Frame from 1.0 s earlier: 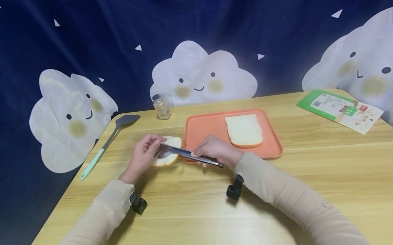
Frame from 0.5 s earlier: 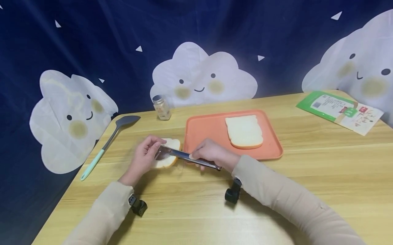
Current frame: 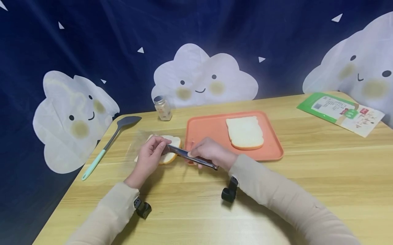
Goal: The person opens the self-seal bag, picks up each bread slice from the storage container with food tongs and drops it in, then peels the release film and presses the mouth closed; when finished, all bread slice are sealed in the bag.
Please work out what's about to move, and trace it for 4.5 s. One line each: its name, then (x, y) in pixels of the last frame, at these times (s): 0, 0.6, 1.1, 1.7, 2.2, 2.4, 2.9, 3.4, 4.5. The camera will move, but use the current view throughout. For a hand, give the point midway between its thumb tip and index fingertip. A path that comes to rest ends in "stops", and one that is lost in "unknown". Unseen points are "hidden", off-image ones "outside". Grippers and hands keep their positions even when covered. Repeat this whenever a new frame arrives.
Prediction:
metal food tongs: (184, 154) (183, 156) (185, 157) (180, 157) (176, 156) (176, 156) (181, 155) (190, 153) (261, 128)
white bread slice: (161, 150) (158, 154) (156, 153) (154, 153) (152, 153) (153, 153) (158, 152) (160, 152) (154, 151)
left hand: (165, 143) (167, 140) (170, 144) (176, 143) (169, 142) (163, 141) (163, 138) (156, 137) (152, 134)
right hand: (187, 158) (187, 160) (187, 160) (185, 161) (180, 161) (180, 161) (184, 159) (195, 157) (268, 130)

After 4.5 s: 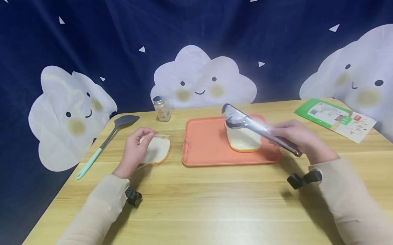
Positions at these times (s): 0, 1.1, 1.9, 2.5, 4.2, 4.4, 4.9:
metal food tongs: (260, 131) (288, 139) (277, 130) (255, 128) hidden (230, 162) (240, 150)
white bread slice: (243, 136) (243, 136) (234, 133) (220, 138) hidden (202, 160) (202, 160)
right hand: (267, 133) (292, 140) (282, 133) (262, 134) unknown

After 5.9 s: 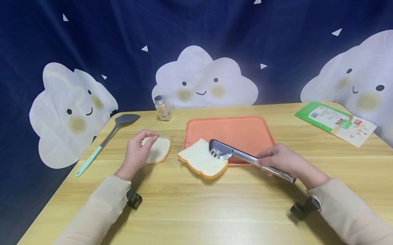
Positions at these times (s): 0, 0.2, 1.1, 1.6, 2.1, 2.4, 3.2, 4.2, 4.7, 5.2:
metal food tongs: (249, 159) (250, 159) (254, 149) (262, 126) (246, 129) (240, 134) (234, 139) (229, 151) (223, 159) (228, 163)
white bread slice: (203, 159) (203, 159) (207, 148) (222, 124) (215, 128) (212, 129) (213, 127) (199, 141) (193, 151) (196, 156)
right hand: (255, 163) (255, 164) (261, 152) (270, 134) (258, 138) (251, 143) (242, 147) (236, 155) (231, 165) (236, 169)

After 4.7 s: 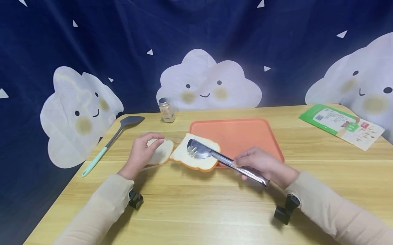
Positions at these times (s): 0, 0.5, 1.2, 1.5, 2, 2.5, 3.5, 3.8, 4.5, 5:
metal food tongs: (225, 161) (230, 165) (237, 157) (235, 162) (231, 158) (232, 155) (227, 161) (224, 160) (217, 158) (209, 158)
white bread slice: (196, 152) (199, 157) (204, 147) (202, 156) (198, 153) (200, 150) (196, 155) (193, 155) (187, 153) (182, 154)
left hand: (162, 139) (162, 141) (163, 143) (163, 143) (162, 142) (160, 140) (164, 139) (164, 138) (167, 140) (170, 141)
right hand: (233, 166) (239, 170) (244, 164) (243, 168) (239, 164) (239, 161) (234, 165) (231, 163) (224, 163) (215, 163)

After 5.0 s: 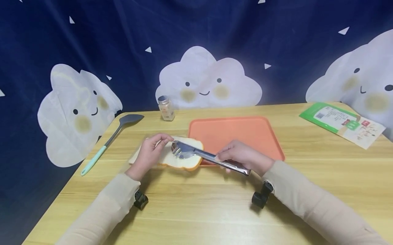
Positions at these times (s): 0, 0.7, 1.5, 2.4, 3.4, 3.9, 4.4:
metal food tongs: (209, 157) (196, 156) (192, 156) (182, 153) (198, 160) (197, 158) (192, 159)
white bread slice: (152, 152) (152, 152) (153, 149) (153, 146) (159, 147) (162, 147) hidden
white bread slice: (181, 153) (170, 151) (167, 150) (162, 144) (167, 152) (165, 141) (162, 148)
clear self-seal plastic bag: (157, 151) (160, 152) (160, 151) (161, 149) (166, 152) (167, 147) (164, 149)
left hand: (169, 140) (172, 141) (167, 140) (174, 143) (164, 135) (173, 139) (163, 132)
right hand: (215, 162) (199, 161) (193, 161) (183, 158) (202, 167) (199, 163) (195, 165)

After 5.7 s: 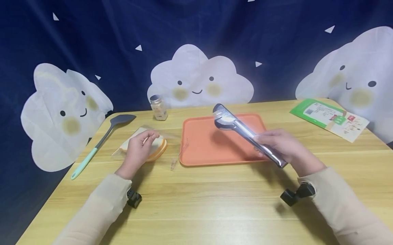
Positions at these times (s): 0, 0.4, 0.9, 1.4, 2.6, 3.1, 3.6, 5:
metal food tongs: (249, 135) (272, 132) (289, 133) (296, 133) (293, 140) stops
left hand: (155, 136) (155, 136) (155, 136) (155, 137) (158, 138) (161, 124) (174, 123) (179, 141)
right hand: (254, 141) (277, 137) (296, 138) (300, 138) (298, 140) (287, 125) (241, 126) (190, 136)

